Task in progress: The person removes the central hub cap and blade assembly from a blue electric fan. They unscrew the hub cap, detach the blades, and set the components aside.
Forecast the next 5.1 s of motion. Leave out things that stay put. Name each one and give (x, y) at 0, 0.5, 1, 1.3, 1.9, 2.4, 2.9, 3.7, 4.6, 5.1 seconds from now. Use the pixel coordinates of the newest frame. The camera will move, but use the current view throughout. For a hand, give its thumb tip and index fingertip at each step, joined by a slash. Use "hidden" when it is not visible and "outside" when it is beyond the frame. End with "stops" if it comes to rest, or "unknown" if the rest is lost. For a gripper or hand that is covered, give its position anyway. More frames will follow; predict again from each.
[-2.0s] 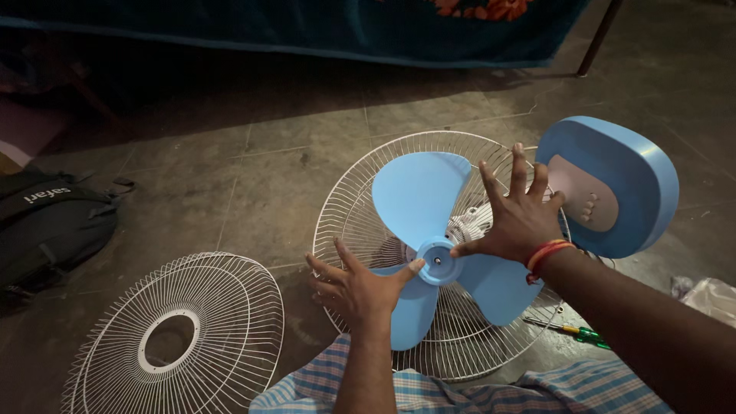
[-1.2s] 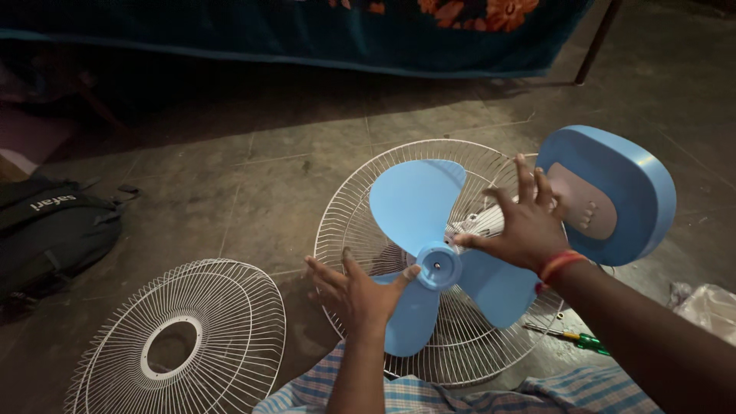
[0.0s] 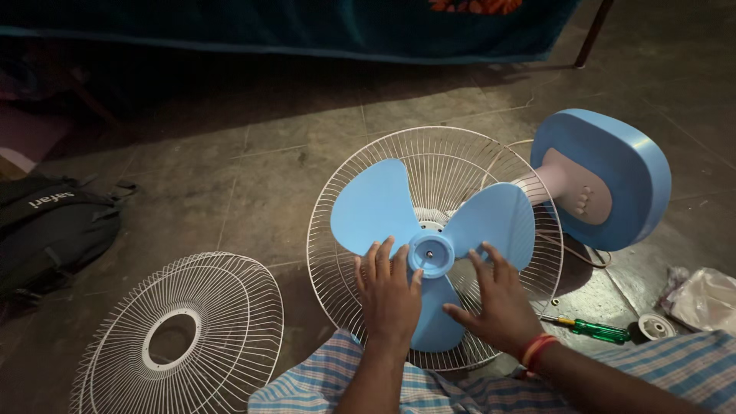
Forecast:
left hand: (421, 272)/(402, 245) (436, 286)/(410, 242) (439, 284)/(416, 239) (437, 289)/(417, 247) (442, 291)/(421, 245) (441, 290)/(420, 246) (443, 290)/(423, 247) (441, 291)/(423, 249) (442, 291)/(424, 249) (437, 281)/(423, 252)
right hand: (447, 310)/(471, 249) (438, 334)/(437, 310) (455, 353)/(456, 310) (439, 321)/(440, 298) (439, 364)/(435, 338) (451, 296)/(486, 231) (443, 361)/(442, 340) (445, 312)/(467, 245) (439, 328)/(442, 307) (451, 271)/(463, 234)

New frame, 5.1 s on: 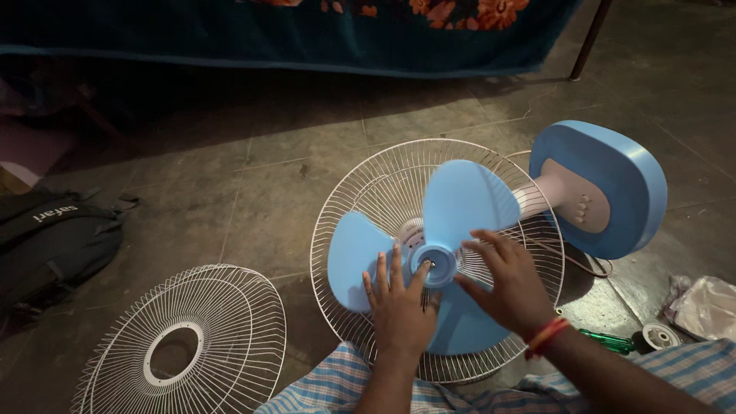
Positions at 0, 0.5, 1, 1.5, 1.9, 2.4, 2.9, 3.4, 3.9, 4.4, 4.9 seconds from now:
left hand: (441, 293)/(426, 263) (424, 275)/(365, 255) (414, 282)/(318, 261) (414, 269)/(341, 252) (416, 278)/(340, 249) (410, 273)/(324, 249) (410, 274)/(328, 249) (408, 274)/(325, 248) (411, 274)/(335, 259) (409, 273)/(333, 258) (413, 280)/(337, 261)
right hand: (455, 283)/(466, 245) (457, 278)/(482, 258) (435, 272)/(455, 202) (429, 268)/(446, 194) (428, 265)/(455, 188) (441, 267)/(469, 188) (451, 263)/(474, 173) (445, 259)/(482, 184) (446, 261)/(485, 203) stops

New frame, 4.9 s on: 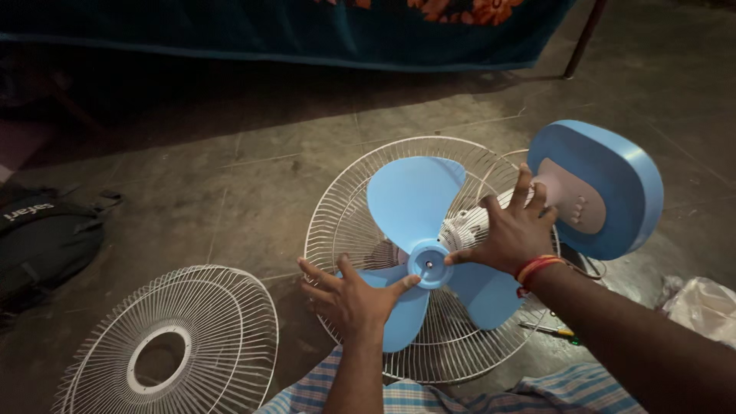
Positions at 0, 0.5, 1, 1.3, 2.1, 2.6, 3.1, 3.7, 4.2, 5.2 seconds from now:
small metal nut: (553, 313) (553, 313) hidden hidden hidden (421, 262) (420, 263) (421, 262) (423, 258) (417, 259)
left hand: (416, 282)/(335, 261) (408, 276)/(335, 250) (417, 287)/(359, 261) (407, 283)/(352, 262) (404, 270)/(390, 257) (407, 273)/(406, 265) (416, 275)/(412, 263) (420, 274)/(415, 261) (418, 266)/(412, 255) (415, 265)/(412, 265)
right hand: (449, 267)/(485, 203) (476, 248)/(492, 202) (572, 263)/(567, 261) (562, 309)/(559, 306) (571, 264)/(565, 262) (430, 273)/(421, 260) (430, 273)/(423, 261) (425, 269)/(425, 260) (429, 271)/(432, 265) (429, 267)/(424, 259)

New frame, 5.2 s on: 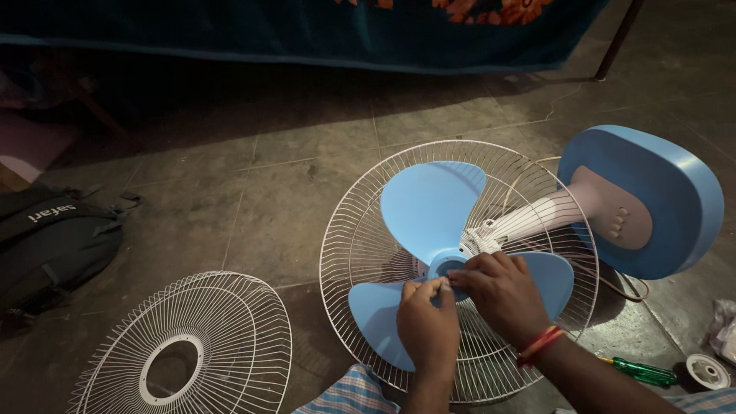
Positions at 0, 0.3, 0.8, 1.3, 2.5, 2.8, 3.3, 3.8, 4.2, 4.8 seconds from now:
left hand: (446, 284)/(442, 284) (446, 280)/(439, 274) (447, 283)/(440, 279) (450, 281)/(447, 273) (423, 273)/(417, 268) (436, 277)/(425, 271) (443, 276)/(436, 266) (446, 282)/(443, 276) stops

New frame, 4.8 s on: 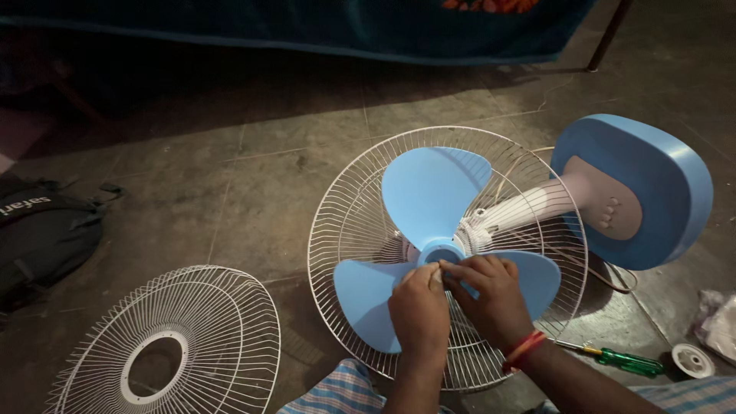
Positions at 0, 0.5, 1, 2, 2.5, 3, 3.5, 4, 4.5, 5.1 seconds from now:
blue three-blade fan propeller: (440, 262) (442, 265) (443, 268) (453, 278) stops
blue and white table fan body with rear grille: (519, 208) (519, 208) (517, 216) (531, 228) stops
left hand: (438, 271)/(435, 265) (440, 271)/(438, 262) (441, 275)/(442, 267) (453, 287)/(456, 273) (459, 284)/(458, 272) (461, 288)/(460, 268) (463, 287)/(458, 278) (461, 281)/(454, 281) (458, 279)/(449, 289) (457, 287)/(453, 277)
right hand: (450, 288)/(444, 265) (462, 277)/(464, 273) (531, 193)/(534, 197) (546, 209)/(544, 216) (553, 212)/(549, 217) stops

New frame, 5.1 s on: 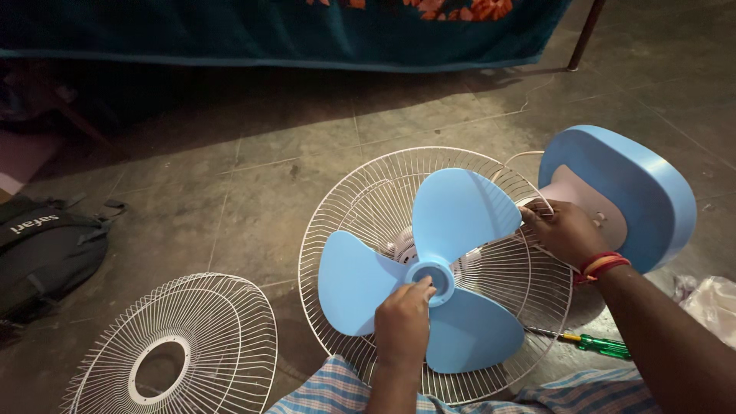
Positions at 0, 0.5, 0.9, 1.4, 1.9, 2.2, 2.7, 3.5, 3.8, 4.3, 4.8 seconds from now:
blue three-blade fan propeller: (430, 281) (433, 281) (425, 283) (428, 282) (429, 283) (430, 282) (419, 278) stops
small metal nut: hidden hidden hidden hidden hidden hidden (420, 311) (413, 279) stops
blue and white table fan body with rear grille: (504, 229) (506, 230) (499, 230) (501, 230) (502, 231) (505, 229) (490, 222) stops
left hand: (431, 291)/(428, 281) (430, 292)/(430, 276) (430, 293)/(426, 279) (429, 292)/(425, 282) (427, 292)/(428, 281) (428, 287)/(427, 282) (421, 307)/(427, 300) (412, 289)/(412, 285) (408, 291)/(404, 281) (416, 294)/(407, 278) (414, 295)/(409, 279)
right hand: (523, 213)/(521, 223) (524, 213)/(520, 222) (521, 215)/(517, 222) (522, 213)/(519, 221) (523, 215)/(517, 222) (527, 211)/(536, 200) (433, 317)/(423, 303) (423, 293)/(418, 282) (421, 288)/(420, 279) (421, 287)/(429, 288) (428, 288)/(429, 276)

